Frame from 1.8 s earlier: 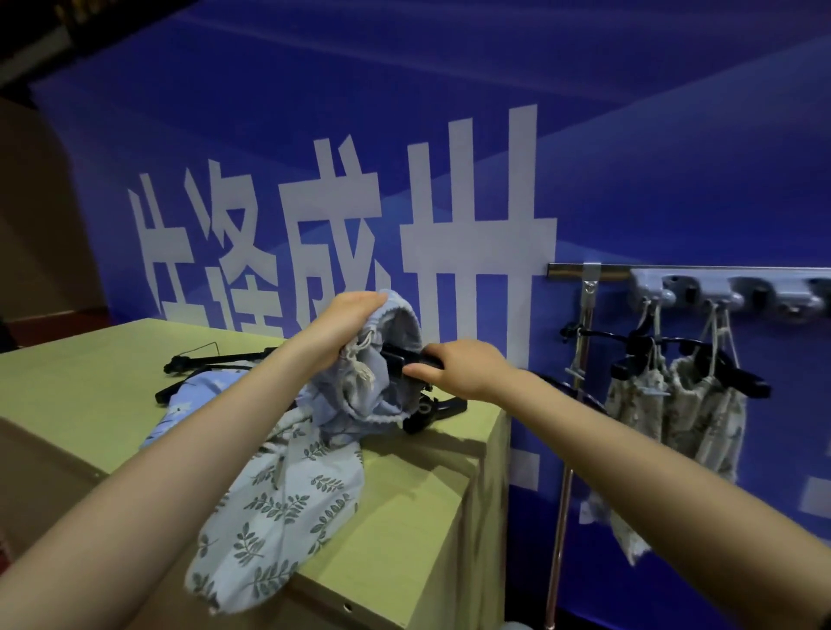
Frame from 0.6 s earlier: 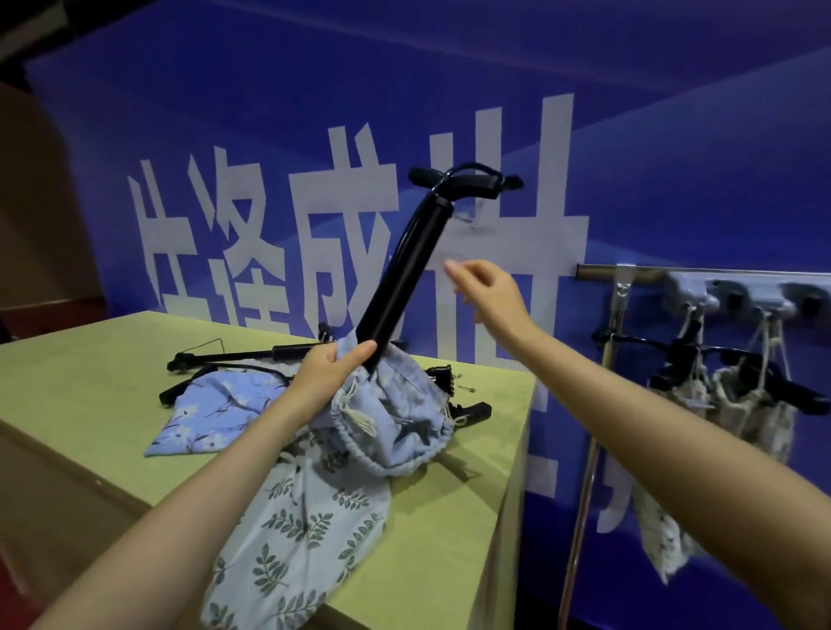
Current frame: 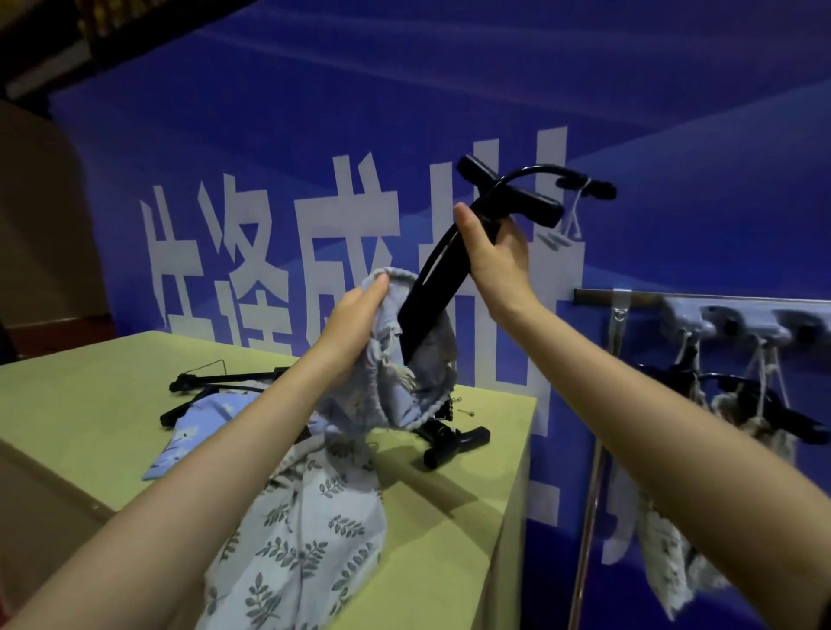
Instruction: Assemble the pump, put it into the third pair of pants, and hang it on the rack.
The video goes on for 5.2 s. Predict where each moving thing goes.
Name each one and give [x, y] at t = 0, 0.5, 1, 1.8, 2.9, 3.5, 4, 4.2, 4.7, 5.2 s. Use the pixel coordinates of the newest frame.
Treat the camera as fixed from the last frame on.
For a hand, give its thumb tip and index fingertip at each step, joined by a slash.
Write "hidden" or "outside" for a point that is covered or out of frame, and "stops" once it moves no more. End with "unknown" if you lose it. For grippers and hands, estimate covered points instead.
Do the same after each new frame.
black hand pump: [439, 286] [441, 296] [448, 334] [434, 347] [472, 320] [452, 302] [466, 310] [465, 297] [470, 294] [483, 284]
blue floral drawstring pants: [387, 370] [390, 362] [428, 427] [417, 436] [451, 426] [447, 419] [450, 434] [453, 420] [460, 418] [465, 413]
left hand: [388, 273]/[403, 289] [378, 246]/[418, 262] [391, 271]/[398, 303] [355, 318]/[360, 339] [396, 245]/[413, 226] [421, 231]/[426, 234] [441, 232]/[441, 232] [438, 234]/[439, 234] [445, 234]/[444, 232] [461, 234]/[459, 229]
right hand: [457, 206]/[461, 224] [455, 233]/[444, 238] [431, 250]/[443, 271] [419, 278]/[428, 295] [454, 293]/[450, 290] [495, 278]/[471, 291] [480, 327]/[491, 333] [501, 327]/[508, 348] [542, 304]/[551, 328] [545, 227]/[527, 226]

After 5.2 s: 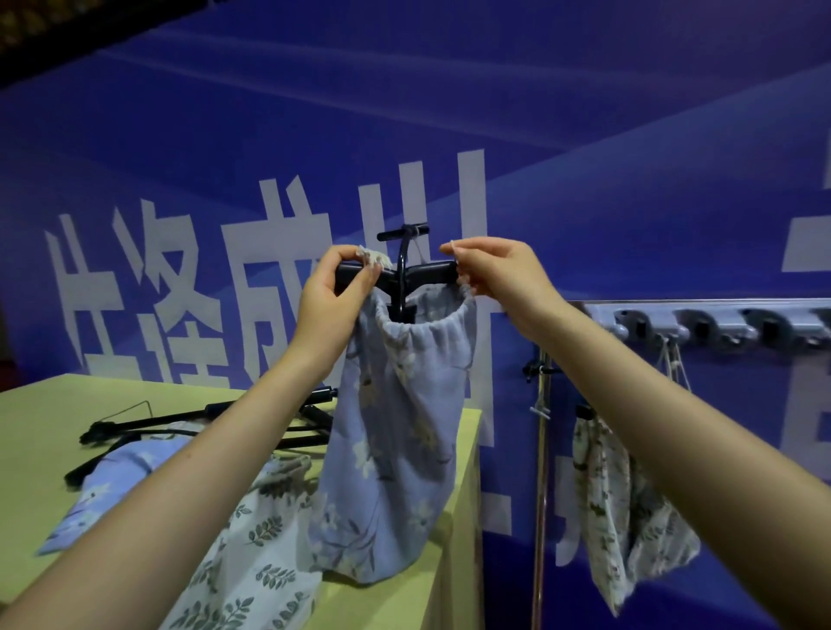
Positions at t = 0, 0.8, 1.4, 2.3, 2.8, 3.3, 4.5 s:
black hand pump: [401, 309] [392, 316] [398, 309] [415, 293] [418, 298] [422, 271] [679, 376]
blue floral drawstring pants: [392, 442] [389, 451] [398, 441] [400, 439] [401, 440] [412, 438] [652, 544]
left hand: [374, 260]/[373, 256] [357, 262]/[356, 258] [366, 262]/[363, 260] [392, 260]/[394, 256] [396, 263]/[398, 257] [356, 194]/[413, 201] [683, 337]/[694, 353]
right hand: [458, 250]/[441, 249] [446, 320]/[454, 325] [490, 302]/[479, 294] [455, 255]/[438, 235] [465, 256]/[444, 238] [414, 227]/[415, 214] [706, 324]/[673, 302]

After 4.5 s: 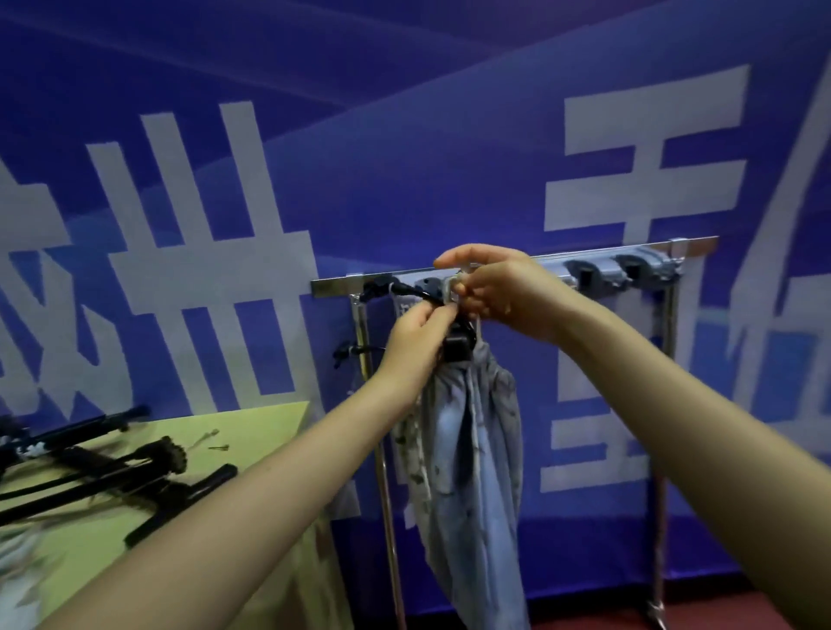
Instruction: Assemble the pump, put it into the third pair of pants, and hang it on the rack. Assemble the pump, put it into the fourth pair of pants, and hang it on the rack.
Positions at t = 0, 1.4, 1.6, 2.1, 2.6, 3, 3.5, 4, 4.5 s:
black hand pump: [457, 343] [494, 366] [494, 366] [494, 366] hidden hidden hidden hidden hidden
blue floral drawstring pants: [470, 494] [532, 446] [532, 446] [532, 446] hidden hidden hidden hidden hidden
white leaf-print drawstring pants: [16, 585] [16, 585] [16, 585] [16, 585] outside outside outside outside [43, 514]
left hand: [452, 305]/[460, 320] [492, 332]/[507, 342] [422, 345]/[448, 369] outside/[7, 494] outside outside outside outside [6, 453]/[46, 464]
right hand: [470, 290]/[437, 271] [529, 287]/[524, 283] [479, 275]/[471, 289] [158, 445]/[139, 471] outside/[9, 548] [30, 536]/[19, 539] [41, 487]/[39, 481] outside [39, 443]/[28, 459]

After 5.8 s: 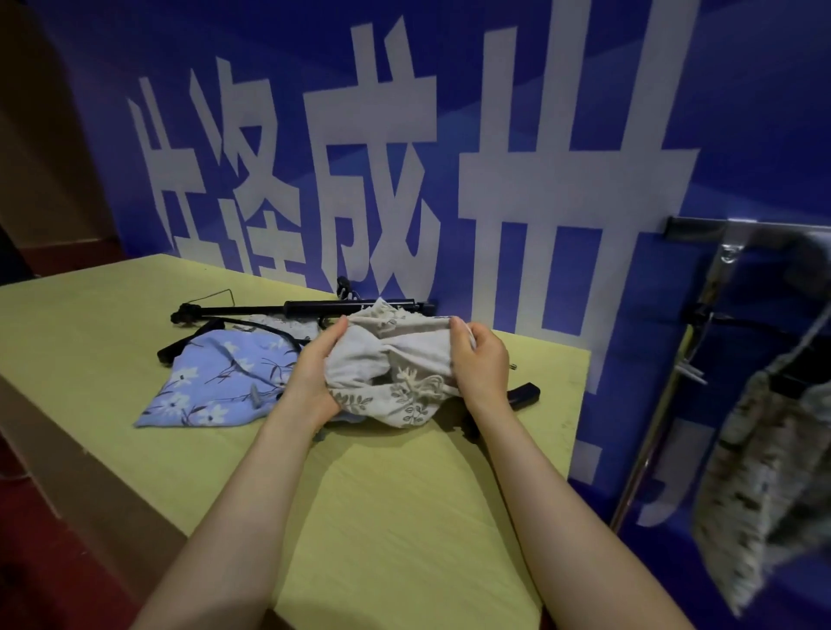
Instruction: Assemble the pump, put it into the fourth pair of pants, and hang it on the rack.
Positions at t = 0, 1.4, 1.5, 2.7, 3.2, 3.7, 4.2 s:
white leaf-print drawstring pants: [392, 366] [390, 363] [394, 349] [373, 410] [325, 361] [324, 404] [323, 407]
black hand pump: [404, 357] [404, 357] [404, 357] [404, 357] [404, 357] [398, 358] [342, 324]
left hand: [354, 318]/[378, 333] [337, 276]/[362, 294] [337, 248]/[361, 262] [299, 316]/[314, 324] [295, 231]/[317, 246] [302, 354]/[317, 381] [295, 356]/[300, 384]
right hand: [456, 316]/[455, 349] [509, 291]/[498, 307] [437, 296]/[427, 314] [419, 402]/[452, 425] [439, 307]/[440, 303] [418, 362]/[436, 354] [437, 334]/[464, 332]

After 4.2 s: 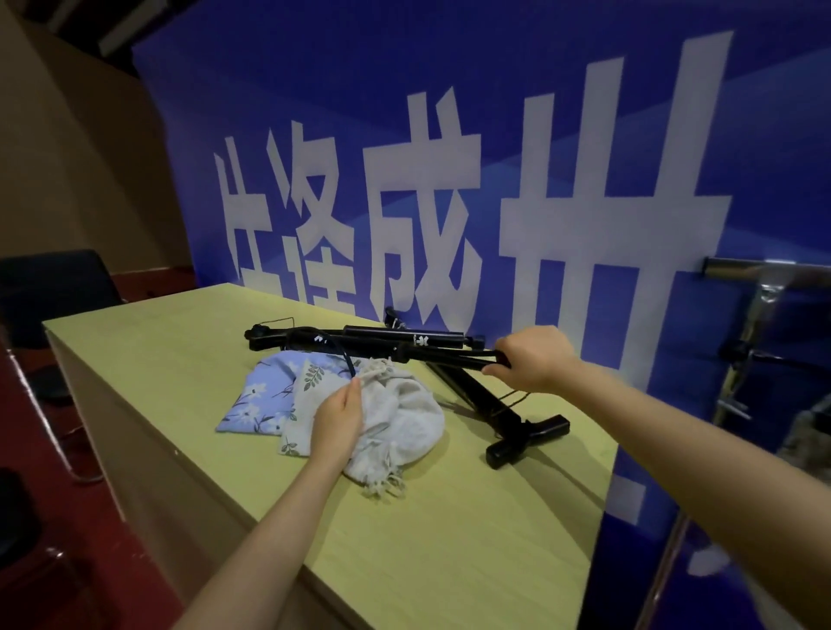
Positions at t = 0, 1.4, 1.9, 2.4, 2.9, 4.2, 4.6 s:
white leaf-print drawstring pants: [379, 422] [384, 431] [377, 431] [384, 431] [383, 423] [355, 421] [355, 421]
black hand pump: [396, 349] [429, 380] [412, 378] [421, 377] [455, 348] [482, 268] [471, 283]
left hand: [354, 377]/[355, 403] [369, 370]/[365, 373] [356, 369]/[367, 380] [369, 375]/[385, 381] [381, 366]/[379, 372] [429, 233]/[441, 246] [403, 239]/[414, 251]
right hand: [480, 362]/[505, 361] [450, 368]/[459, 381] [396, 341]/[387, 349] [421, 374]/[441, 397] [457, 341]/[479, 359] [574, 323]/[587, 355] [662, 348]/[641, 370]

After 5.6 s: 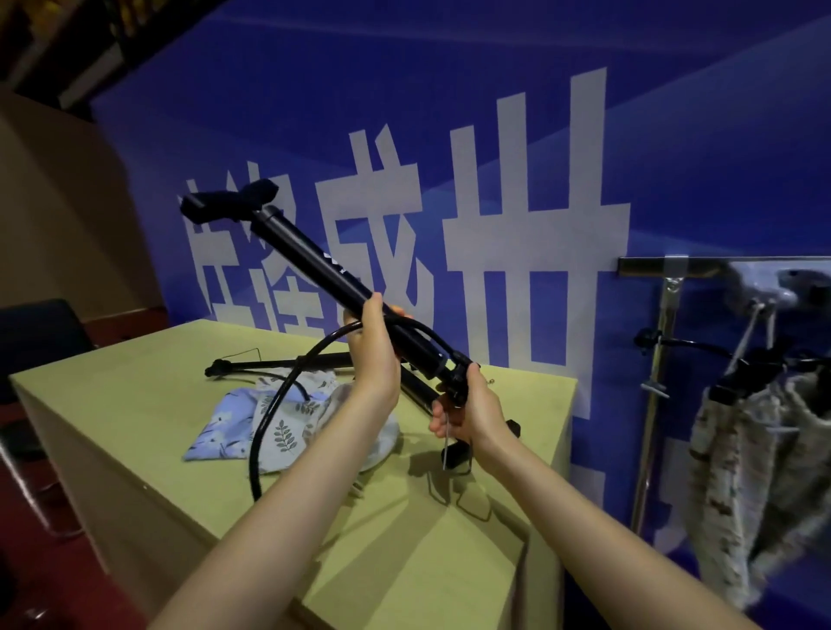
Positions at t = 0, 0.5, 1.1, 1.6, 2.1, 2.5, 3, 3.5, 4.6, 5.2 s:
black hand pump: [351, 294] [347, 294] [347, 323] [353, 365] [362, 364] [381, 389] [401, 396] [403, 408] [388, 444] [427, 377]
left hand: [379, 296]/[381, 303] [333, 288]/[376, 319] [341, 306]/[361, 327] [358, 353]/[361, 368] [364, 342]/[379, 369] [392, 326]/[402, 347] [429, 354]/[433, 363] [429, 369]/[437, 375] [418, 385]/[425, 409] [353, 298]/[364, 305]
right hand: [471, 362]/[436, 393] [404, 379]/[432, 353] [375, 359]/[363, 374] [417, 228]/[395, 236] [443, 229]/[429, 256] [443, 205]/[436, 227] [434, 254]/[448, 273] [449, 270]/[453, 280] [447, 375]/[442, 360] [477, 351]/[498, 366]

